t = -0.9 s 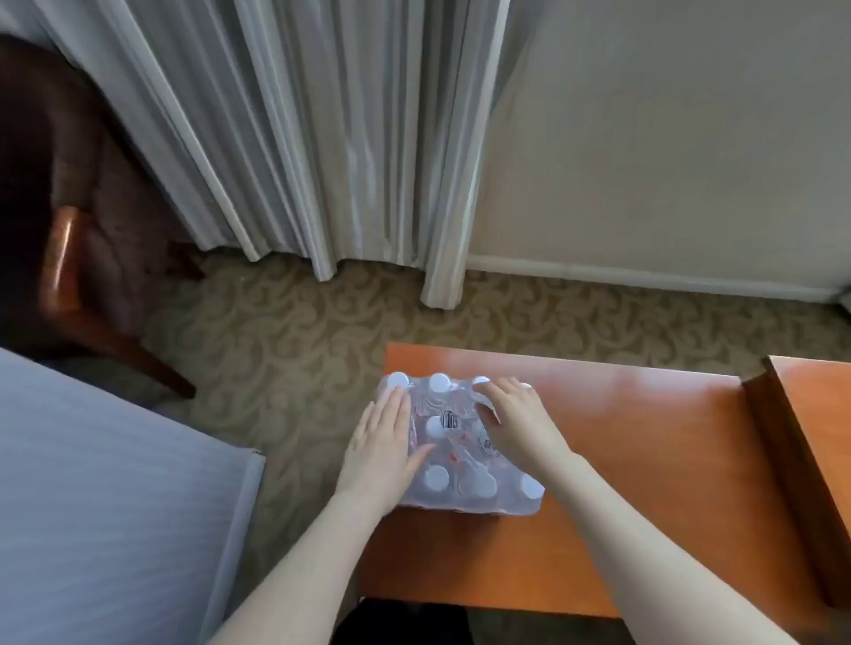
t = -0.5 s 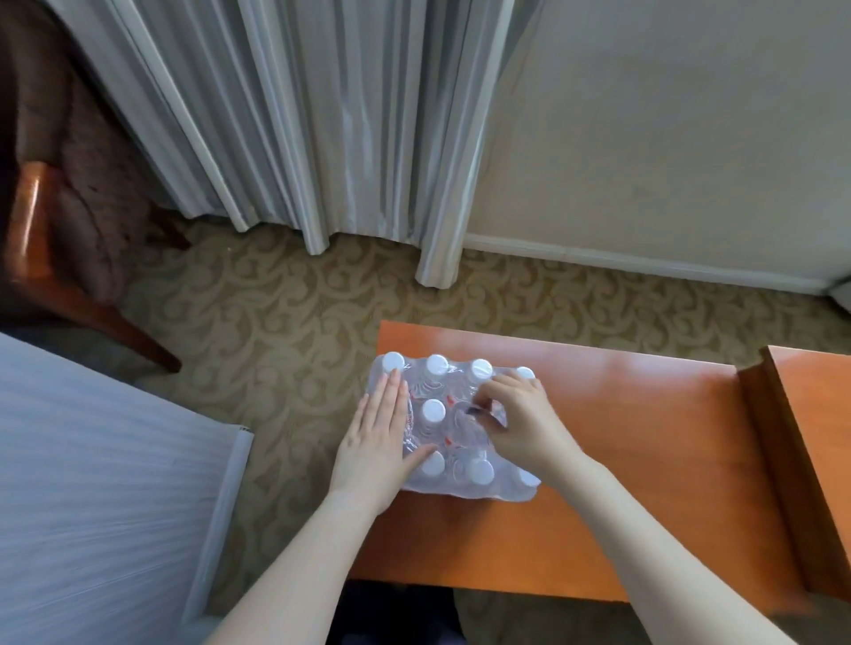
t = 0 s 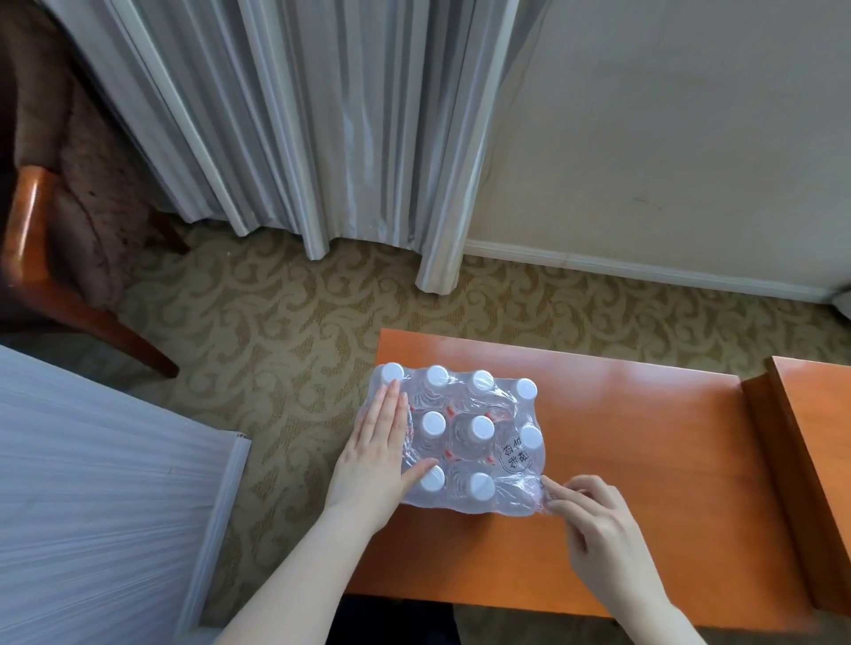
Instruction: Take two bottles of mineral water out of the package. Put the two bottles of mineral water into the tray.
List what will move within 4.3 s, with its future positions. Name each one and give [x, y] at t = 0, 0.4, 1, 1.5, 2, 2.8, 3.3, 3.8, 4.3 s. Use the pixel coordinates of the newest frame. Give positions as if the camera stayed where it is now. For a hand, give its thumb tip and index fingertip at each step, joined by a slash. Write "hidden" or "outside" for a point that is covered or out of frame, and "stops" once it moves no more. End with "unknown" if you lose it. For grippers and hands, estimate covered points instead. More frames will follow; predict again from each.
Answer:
clear water bottle with white cap: [431, 428] [426, 427] [444, 413] [481, 396] [418, 392] [418, 361] [509, 318] outside hidden
clear water bottle with white cap: [475, 434] [475, 434] [475, 434] [475, 434] [475, 434] [485, 418] [750, 360] hidden hidden
left hand: [434, 456]/[398, 387] [434, 455]/[399, 387] [435, 458]/[397, 388] [525, 405]/[522, 318] [459, 351]/[445, 339] [460, 316]/[447, 309] [611, 201]/[551, 233] unknown
right hand: [578, 529]/[552, 520] [427, 424]/[432, 403] [454, 395]/[481, 394] [454, 373]/[484, 353] [485, 409]/[494, 391] [497, 394]/[511, 382] [790, 249]/[771, 251] unknown

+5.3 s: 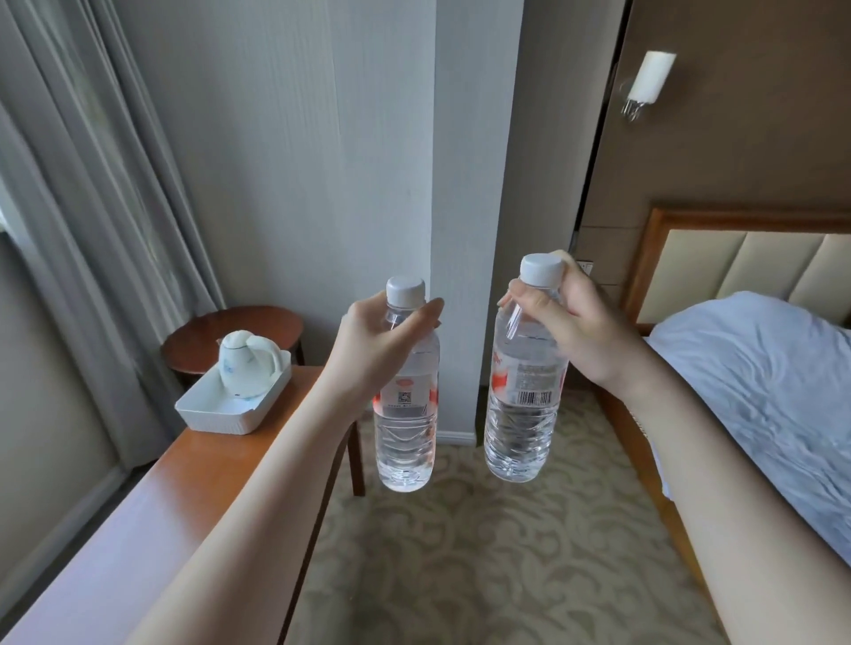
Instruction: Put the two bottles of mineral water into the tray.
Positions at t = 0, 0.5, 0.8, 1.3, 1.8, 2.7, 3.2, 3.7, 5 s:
clear water bottle with white cap: [406, 390] [394, 274] [354, 271] [301, 295] [279, 342] [293, 369] [293, 371] [286, 359] [194, 369]
clear water bottle with white cap: [527, 374] [448, 250] [394, 245] [325, 266] [296, 319] [304, 359] [302, 359] [297, 349] [204, 350]
left hand: [436, 300]/[434, 320] [406, 228]/[396, 246] [360, 237]/[354, 249] [301, 275]/[300, 279] [289, 333]/[276, 334] [304, 358]/[287, 365] [307, 369]/[285, 371] [294, 360]/[283, 359] [183, 359]/[172, 365]
right hand: [508, 279]/[514, 283] [429, 212]/[435, 217] [379, 223]/[384, 227] [309, 260]/[309, 262] [289, 325]/[281, 323] [308, 363]/[293, 362] [314, 364]/[302, 358] [297, 351]/[290, 349] [192, 354]/[191, 348]

